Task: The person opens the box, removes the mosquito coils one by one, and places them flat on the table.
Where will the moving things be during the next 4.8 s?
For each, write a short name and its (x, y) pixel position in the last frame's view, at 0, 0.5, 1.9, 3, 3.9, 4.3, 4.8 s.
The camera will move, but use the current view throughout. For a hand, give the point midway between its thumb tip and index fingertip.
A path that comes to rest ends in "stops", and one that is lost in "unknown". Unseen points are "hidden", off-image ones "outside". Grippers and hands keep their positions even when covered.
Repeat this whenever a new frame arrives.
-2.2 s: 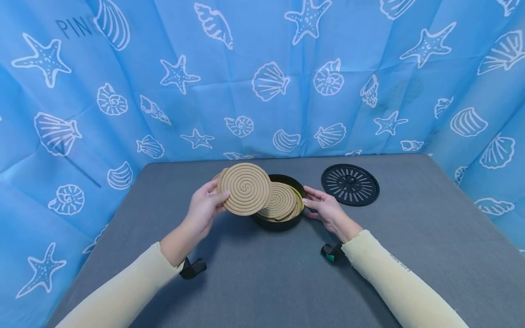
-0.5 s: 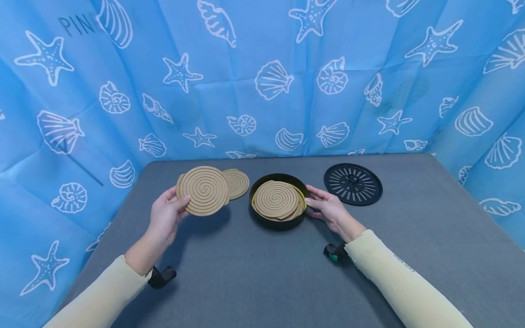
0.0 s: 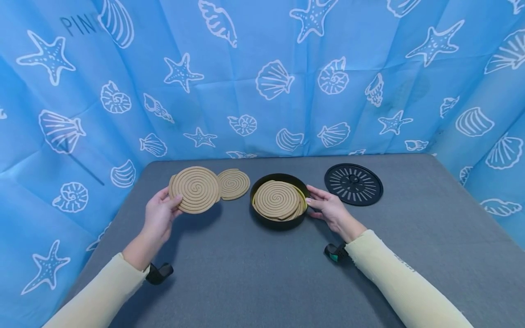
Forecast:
tan spiral mosquito coil: (195, 190) (188, 190) (185, 185) (190, 184) stops
left hand: (182, 190) (174, 191) (172, 185) (177, 188) (171, 191) (164, 194) (163, 196)

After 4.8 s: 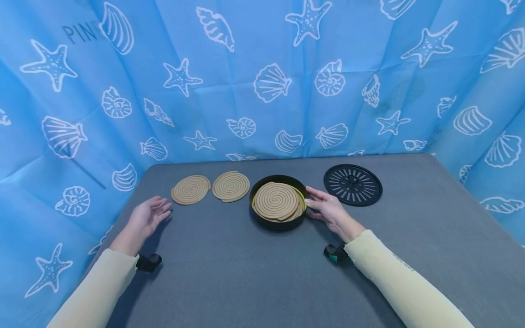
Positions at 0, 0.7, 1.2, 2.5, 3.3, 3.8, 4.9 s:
left hand: (163, 199) (171, 200) (182, 202) (218, 205) (242, 202) (249, 198) (257, 177)

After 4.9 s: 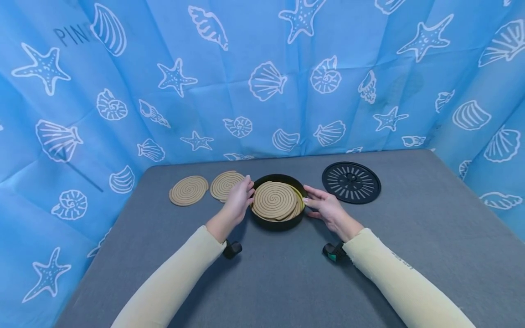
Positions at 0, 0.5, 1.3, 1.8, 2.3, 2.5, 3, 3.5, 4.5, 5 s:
left hand: (254, 177) (263, 174) (263, 176) (264, 175) (263, 177) (262, 178) (269, 185) (274, 188) (274, 187) (262, 185)

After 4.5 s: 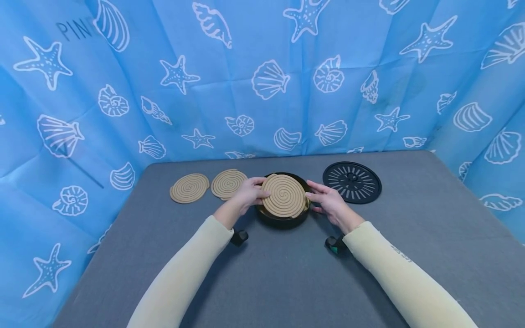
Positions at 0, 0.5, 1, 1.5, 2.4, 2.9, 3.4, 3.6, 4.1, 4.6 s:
tan spiral mosquito coil: (284, 196) (274, 193) (265, 193) (250, 195) (229, 199) (225, 206) (225, 217) (226, 221) stops
left hand: (275, 185) (264, 184) (253, 187) (236, 190) (216, 196) (211, 202) (213, 211) (215, 216) stops

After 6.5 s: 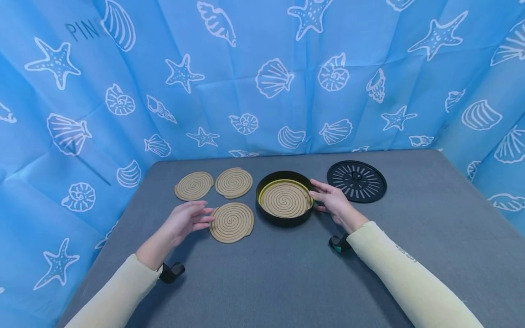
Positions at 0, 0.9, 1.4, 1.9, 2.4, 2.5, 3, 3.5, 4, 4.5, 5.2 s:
left hand: (210, 203) (232, 195) (248, 190) (258, 184) (268, 180) (271, 180) (275, 179) (279, 179) (279, 176) (282, 169) (282, 170)

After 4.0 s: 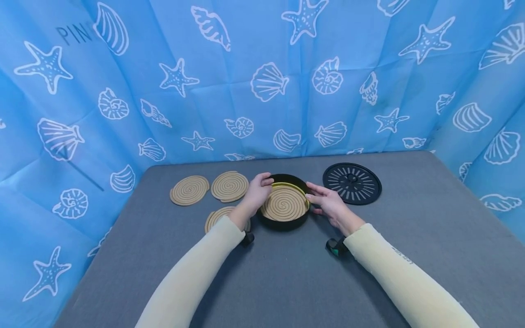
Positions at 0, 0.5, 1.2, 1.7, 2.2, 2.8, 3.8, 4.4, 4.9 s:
tan spiral mosquito coil: (283, 204) (283, 204) (284, 202) (284, 201) (284, 202) (285, 201) (275, 188) (267, 188) (264, 190)
left hand: (275, 179) (278, 172) (278, 173) (275, 174) (277, 176) (283, 185) (269, 176) (257, 177) (254, 179)

